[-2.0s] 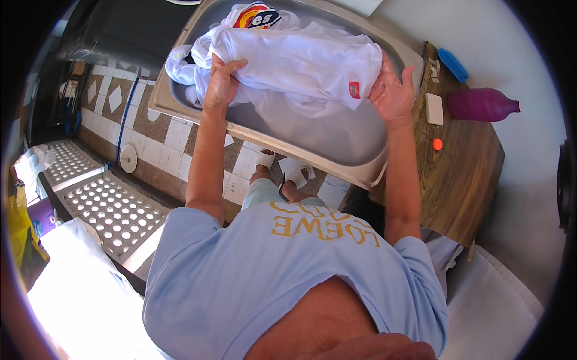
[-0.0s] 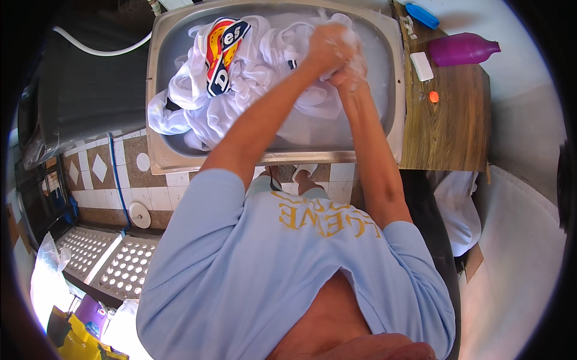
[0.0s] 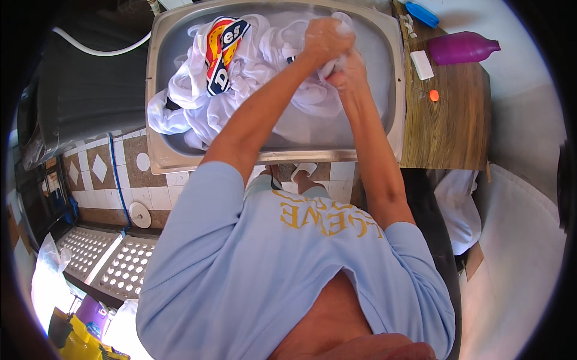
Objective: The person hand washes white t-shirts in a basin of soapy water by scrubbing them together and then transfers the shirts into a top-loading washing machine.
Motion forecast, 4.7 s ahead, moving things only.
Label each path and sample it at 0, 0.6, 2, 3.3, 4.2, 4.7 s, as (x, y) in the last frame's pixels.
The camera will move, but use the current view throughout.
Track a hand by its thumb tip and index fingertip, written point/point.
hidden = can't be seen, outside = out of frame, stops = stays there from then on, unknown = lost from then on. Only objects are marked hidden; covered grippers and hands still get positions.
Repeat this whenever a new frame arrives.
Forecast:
white Dickies t-shirt: (314, 67) (331, 73) (334, 56) (322, 66) (358, 72) (328, 86)
left hand: (353, 42)/(343, 39) (351, 42)/(327, 20) (351, 82)/(340, 73) (309, 47)/(301, 40) (319, 2)/outside (275, 107)/(284, 88)
right hand: (344, 37)/(334, 35) (391, 46)/(364, 49) (364, 86)/(368, 84) (335, 78)/(338, 73) (415, 59)/(403, 39) (341, 53)/(343, 41)

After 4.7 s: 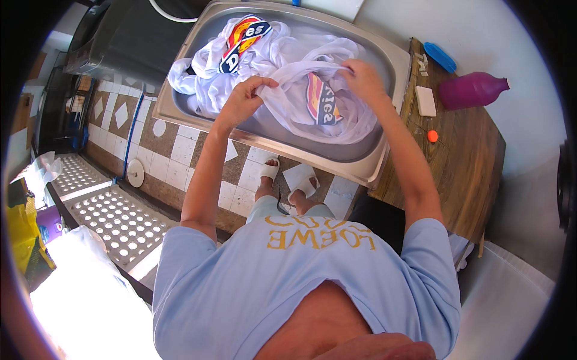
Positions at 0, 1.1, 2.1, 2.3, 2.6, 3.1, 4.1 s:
white Dickies t-shirt: (320, 94) (330, 69) (354, 84) (375, 62) (368, 63) (353, 67) (330, 86)
left hand: (265, 98)/(277, 83) (290, 7)/(290, 11) outside unknown
right hand: (342, 70)/(347, 61) (467, 94)/(455, 78) (478, 59)/(460, 47) unknown

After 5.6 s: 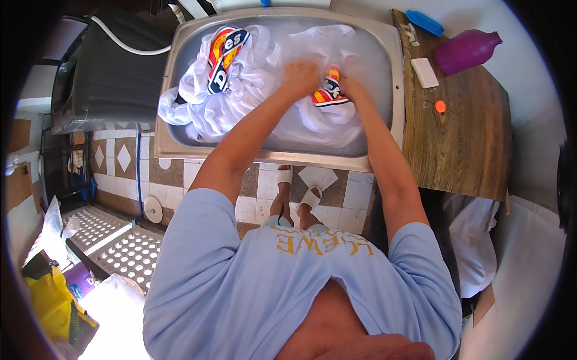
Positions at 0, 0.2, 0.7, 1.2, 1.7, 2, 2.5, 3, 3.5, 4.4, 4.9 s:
white Dickies t-shirt: (326, 90) (325, 87) (324, 79) (327, 76) (328, 78) (327, 85) (326, 83) (326, 86) (330, 93) stops
left hand: (321, 74)/(313, 65) (283, 26)/(295, 34) (249, 5)/(254, 7) (256, 3)/(260, 6) (294, 38)/(269, 6) (312, 48)/(286, 9) (307, 52)/(298, 14) (309, 53)/(297, 21) (314, 39)/(309, 34) (337, 45)/(336, 40) (341, 48)/(340, 39)
right hand: (338, 75)/(343, 62) (386, 49)/(378, 40) (424, 36)/(412, 27) (428, 29)/(410, 20) (417, 33)/(391, 22) (383, 34)/(363, 26) (332, 35)/(335, 20) (339, 41)/(342, 24) (342, 32)/(333, 30) (329, 46)/(317, 47) (331, 44)/(318, 40)

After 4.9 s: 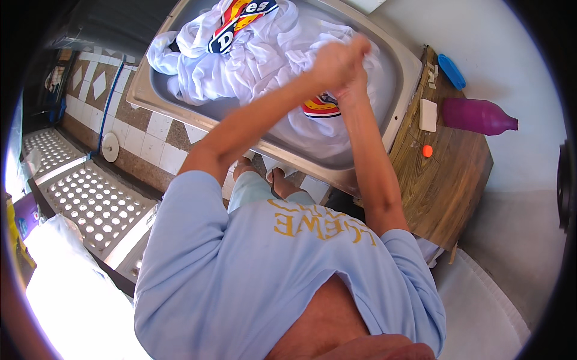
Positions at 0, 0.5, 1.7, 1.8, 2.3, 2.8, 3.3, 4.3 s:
white Dickies t-shirt: (325, 99) (325, 88) (321, 89) (322, 88) (322, 87) (322, 90) (319, 96) (321, 92)
left hand: (359, 58)/(363, 50) (334, 23)/(324, 23) (329, 46)/(323, 50) (326, 43)/(323, 47) (323, 30)/(327, 23) (371, 77)/(362, 77) (352, 48)/(348, 47) (326, 28)/(317, 44)
right hand: (350, 49)/(339, 40) (373, 40)/(366, 32) (350, 46)/(359, 35) (354, 45)/(363, 33) (357, 43)/(371, 33) (363, 43)/(343, 40) (354, 42)/(333, 37) (367, 40)/(346, 36)

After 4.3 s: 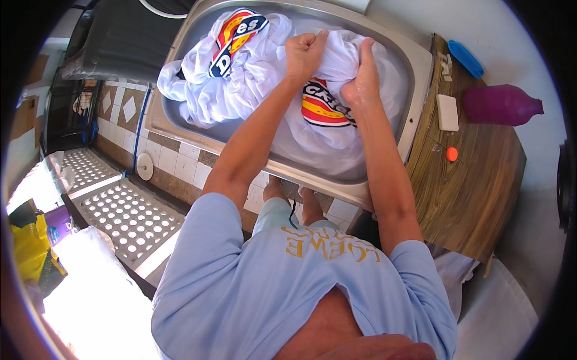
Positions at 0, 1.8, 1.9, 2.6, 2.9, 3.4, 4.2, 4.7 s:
left hand: (326, 34)/(321, 52) (366, 71)/(360, 71) (372, 77)/(366, 77) (326, 21)/(329, 40) (339, 52)/(328, 52) (324, 34)/(332, 41) (351, 43)/(343, 47) (324, 20)/(332, 42)
right hand: (370, 38)/(349, 39) (359, 47)/(339, 47) (362, 47)/(342, 48) (365, 39)/(375, 31) (351, 55)/(354, 44) (363, 41)/(359, 37) (352, 46)/(336, 43) (374, 39)/(362, 34)

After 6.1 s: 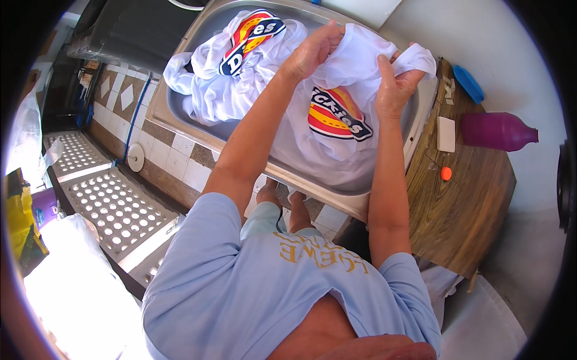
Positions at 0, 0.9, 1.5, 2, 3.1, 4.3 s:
white Dickies t-shirt: (341, 106) (339, 110) (351, 101) (355, 106) (339, 118) (340, 118)
left hand: (335, 22)/(358, 35) (341, 34)/(339, 49) outside (298, 8)/(309, 8) (356, 75)/(353, 59) (448, 54)/(444, 48)
right hand: (383, 55)/(411, 46) (451, 76)/(439, 72) (517, 100)/(502, 87) (506, 90)/(492, 81) (389, 86)/(390, 83) (398, 65)/(414, 58)

